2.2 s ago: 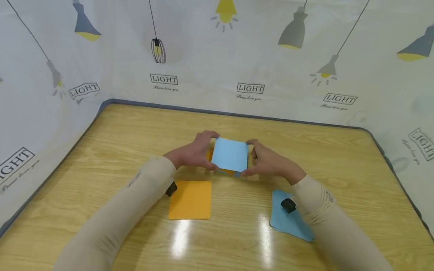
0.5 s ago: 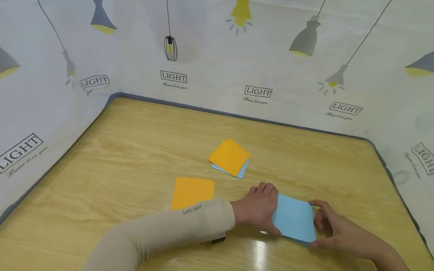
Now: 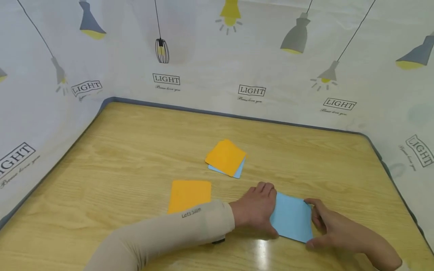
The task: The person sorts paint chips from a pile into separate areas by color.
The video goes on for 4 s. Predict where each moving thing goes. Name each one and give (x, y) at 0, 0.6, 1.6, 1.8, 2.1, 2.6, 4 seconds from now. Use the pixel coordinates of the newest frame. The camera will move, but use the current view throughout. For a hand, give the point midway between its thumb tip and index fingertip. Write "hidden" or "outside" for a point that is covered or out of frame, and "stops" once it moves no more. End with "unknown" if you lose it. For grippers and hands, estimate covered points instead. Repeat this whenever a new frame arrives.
left hand: (274, 211) (274, 211) (257, 174) (239, 160) (224, 154) (219, 152) (219, 154)
right hand: (302, 216) (300, 212) (292, 184) (279, 171) (257, 163) (240, 162) (238, 161)

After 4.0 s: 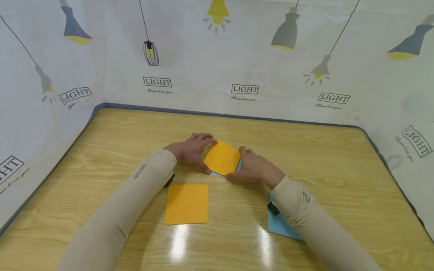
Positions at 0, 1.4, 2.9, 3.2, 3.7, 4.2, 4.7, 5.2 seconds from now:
orange square paint chip: (222, 158) (221, 161) (190, 201) stops
left hand: (215, 155) (212, 159) (182, 200) (182, 201) (183, 201) (184, 201) (196, 179) (219, 161)
right hand: (234, 161) (232, 163) (206, 197) (205, 200) (206, 200) (205, 198) (212, 178) (240, 162)

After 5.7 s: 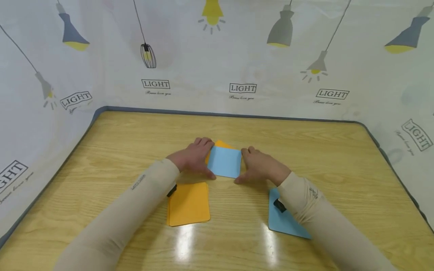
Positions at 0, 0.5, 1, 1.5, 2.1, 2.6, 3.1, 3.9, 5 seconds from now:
light blue square paint chip: (224, 162) (225, 163) (224, 162) (225, 162) (226, 163) (228, 160) (249, 168) (290, 203) (291, 213)
left hand: (216, 158) (217, 159) (217, 159) (216, 159) (216, 159) (218, 157) (235, 164) (269, 194) (270, 206)
right hand: (238, 163) (236, 162) (236, 161) (236, 161) (237, 161) (240, 160) (262, 168) (297, 199) (298, 210)

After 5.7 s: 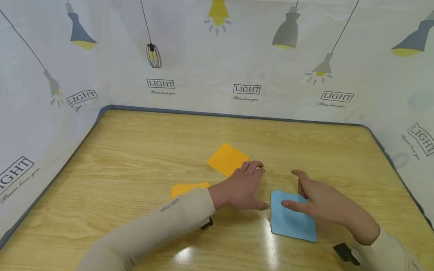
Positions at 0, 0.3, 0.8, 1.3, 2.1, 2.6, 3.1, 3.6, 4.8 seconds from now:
left hand: (264, 184) (241, 164) (221, 155) (222, 155) (222, 160) (220, 160) stops
right hand: (285, 184) (269, 170) (242, 167) (237, 165) (238, 164) stops

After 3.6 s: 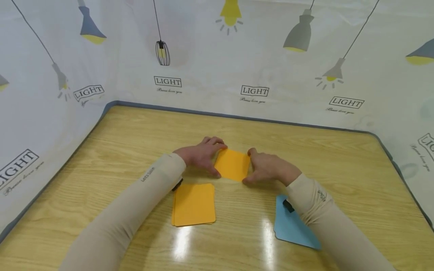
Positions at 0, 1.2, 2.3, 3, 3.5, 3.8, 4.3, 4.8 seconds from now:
orange square paint chip: (233, 164) (233, 163) (234, 163) (234, 162) (234, 160) (231, 159) (208, 174) (195, 197)
left hand: (224, 160) (223, 159) (223, 159) (223, 158) (222, 156) (218, 157) (194, 171) (179, 191)
right hand: (245, 166) (246, 164) (245, 164) (246, 163) (245, 162) (243, 161) (223, 173) (210, 192)

